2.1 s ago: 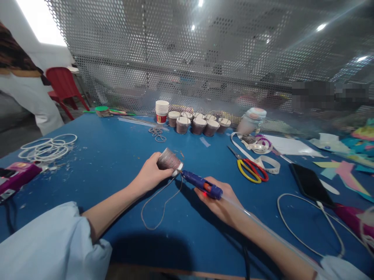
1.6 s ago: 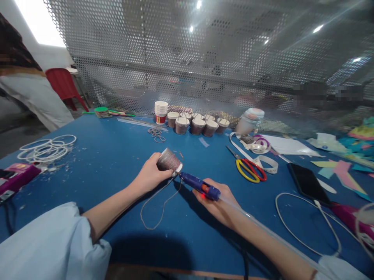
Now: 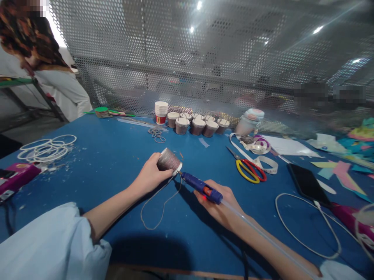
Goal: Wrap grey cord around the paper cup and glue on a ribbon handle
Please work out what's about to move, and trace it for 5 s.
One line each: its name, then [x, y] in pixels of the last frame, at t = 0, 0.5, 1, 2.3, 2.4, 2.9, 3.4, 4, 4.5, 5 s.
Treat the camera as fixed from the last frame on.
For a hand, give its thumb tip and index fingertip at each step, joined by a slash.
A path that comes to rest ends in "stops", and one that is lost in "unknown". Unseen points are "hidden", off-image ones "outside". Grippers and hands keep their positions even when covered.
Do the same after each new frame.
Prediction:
cord-wrapped paper cup: [169, 161] [170, 161] [170, 161] [171, 158] [171, 158] [172, 163] [172, 163] [173, 162] [170, 161] [179, 166]
blue hot glue gun: [202, 187] [202, 184] [204, 183] [204, 182] [201, 184] [210, 181] [210, 179] [215, 165] stops
left hand: [173, 170]/[167, 165] [172, 171]/[167, 167] [173, 171]/[167, 167] [174, 169]/[168, 165] [173, 169]/[168, 164] [170, 162]/[167, 164] [167, 166]/[167, 166] [167, 170]/[168, 167] [162, 167]/[164, 163] [181, 174]/[172, 168]
right hand: [198, 192]/[198, 193] [198, 189]/[200, 191] [199, 187]/[202, 191] [197, 187]/[201, 192] [196, 189]/[201, 195] [201, 186]/[207, 191] [202, 185]/[204, 191] [209, 168]/[208, 166] [212, 170]/[213, 171] [198, 184]/[197, 177]

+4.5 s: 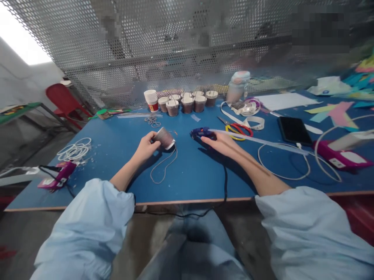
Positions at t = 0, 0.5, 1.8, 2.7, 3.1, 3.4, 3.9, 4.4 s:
cord-wrapped paper cup: [165, 138] [171, 139] [178, 137] [180, 134] stops
blue hot glue gun: [203, 135] [202, 134] [202, 134] [212, 135] [210, 140] stops
left hand: [159, 144]/[161, 141] [172, 144]/[166, 142] [180, 140]/[177, 135] [179, 133]/[177, 133] [180, 134]/[179, 134] stops
right hand: [202, 138]/[205, 140] [189, 150]/[188, 145] [193, 156]/[197, 160] [210, 142]/[214, 152] [206, 146]/[211, 149] [206, 145]/[213, 149] stops

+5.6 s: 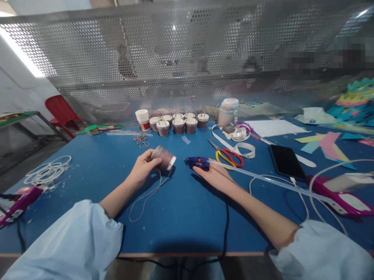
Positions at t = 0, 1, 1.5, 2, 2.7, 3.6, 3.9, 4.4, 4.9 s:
cord-wrapped paper cup: [164, 158] [163, 157] [168, 164] [169, 168] [169, 168] [169, 167] [168, 163] stops
grey cord: [145, 201] [156, 197] [164, 193] stops
left hand: [162, 159]/[161, 157] [163, 162]/[162, 160] [166, 168]/[165, 167] [167, 170]/[167, 168] [166, 171]/[165, 169] [164, 174]/[165, 172] [164, 171]/[163, 169] [165, 172]/[167, 165] [169, 168]/[169, 163]
right hand: [196, 166]/[199, 166] [175, 169]/[179, 172] [181, 168]/[180, 172] [180, 170]/[180, 173] [181, 170]/[182, 174] [180, 172]/[182, 175] [182, 172]/[182, 167] [179, 175]/[181, 170] [179, 178]/[177, 174]

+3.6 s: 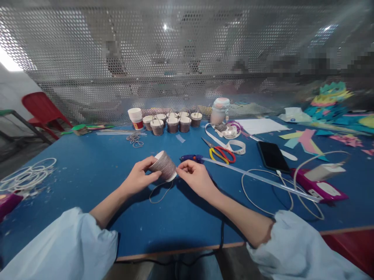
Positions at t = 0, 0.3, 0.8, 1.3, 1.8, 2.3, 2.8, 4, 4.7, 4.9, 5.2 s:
cord-wrapped paper cup: [165, 166] [164, 162] [165, 161] [163, 159] [164, 162] [158, 157] [158, 157] [164, 161] stops
blue hot glue gun: [192, 159] [192, 159] [192, 159] [192, 159] [192, 159] [192, 159] [191, 160] [195, 170] [197, 172] [196, 175] [197, 175]
left hand: [161, 173]/[161, 170] [160, 169]/[159, 168] [161, 170]/[163, 163] [165, 166]/[165, 162] [171, 169]/[167, 160] [162, 164]/[159, 157] [161, 164]/[160, 157] [166, 171]/[167, 163] stops
right hand: [176, 170]/[178, 173] [179, 170]/[179, 165] [176, 172]/[177, 168] [175, 176]/[173, 172] [169, 190]/[161, 183] [192, 197]/[186, 191] [191, 167]/[195, 170] [193, 175]/[199, 179] [194, 178]/[202, 183] stops

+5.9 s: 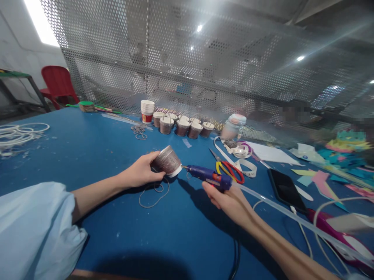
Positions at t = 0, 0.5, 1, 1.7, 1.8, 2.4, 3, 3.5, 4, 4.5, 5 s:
cord-wrapped paper cup: [168, 161] [168, 162] [168, 162] [169, 162] [169, 162] [169, 161] [163, 153] [165, 148] [171, 160] [171, 169] [172, 170]
blue hot glue gun: [210, 176] [211, 173] [207, 179] [211, 172] [211, 173] [213, 168] [207, 169] stops
grey cord: [155, 194] [155, 195] [155, 195] [155, 194] [155, 194] [155, 194] [155, 190] [155, 193] [164, 200] [165, 203] [166, 203]
left hand: [165, 173]/[167, 166] [164, 174]/[167, 166] [165, 174]/[168, 165] [165, 174]/[169, 165] [165, 174]/[169, 165] [166, 172]/[168, 163] [165, 160]/[164, 153] [164, 160]/[166, 157] [166, 168]/[169, 164] [166, 174]/[175, 166] [166, 175]/[175, 167]
right hand: [202, 184]/[213, 196] [204, 179]/[214, 196] [199, 187]/[210, 202] [205, 176]/[214, 195] [203, 179]/[214, 197] [206, 172]/[210, 188] [213, 179]/[221, 188] [174, 176]/[177, 171] [185, 174]/[184, 175] [187, 176]/[183, 179] [187, 176]/[184, 179]

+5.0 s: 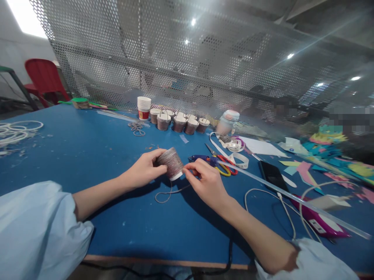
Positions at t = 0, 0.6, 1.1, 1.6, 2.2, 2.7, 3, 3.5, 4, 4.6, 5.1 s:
cord-wrapped paper cup: [171, 163] [172, 164] [172, 164] [172, 164] [171, 160] [171, 161] [170, 159] [170, 161] [170, 164] [170, 164] [164, 151]
grey cord: [167, 194] [168, 193] [168, 194] [168, 193] [167, 194] [167, 193] [167, 193] [167, 192] [166, 193] [166, 193] [166, 181]
left hand: [166, 168]/[174, 161] [165, 168]/[173, 160] [165, 168]/[173, 159] [163, 169]/[171, 161] [159, 169]/[165, 167] [166, 168]/[172, 161] [173, 168]/[175, 166] [172, 168]/[172, 167] [172, 171]/[173, 170] [172, 171]/[176, 170] [167, 160]/[168, 155]
right hand: [186, 169]/[183, 172] [187, 168]/[184, 173] [188, 169]/[186, 174] [187, 170]/[186, 174] [185, 173]/[184, 163] [182, 175]/[181, 162] [182, 176]/[180, 166] [185, 172]/[181, 176] [184, 171]/[181, 175] [185, 171]/[182, 175] [179, 185]/[173, 180]

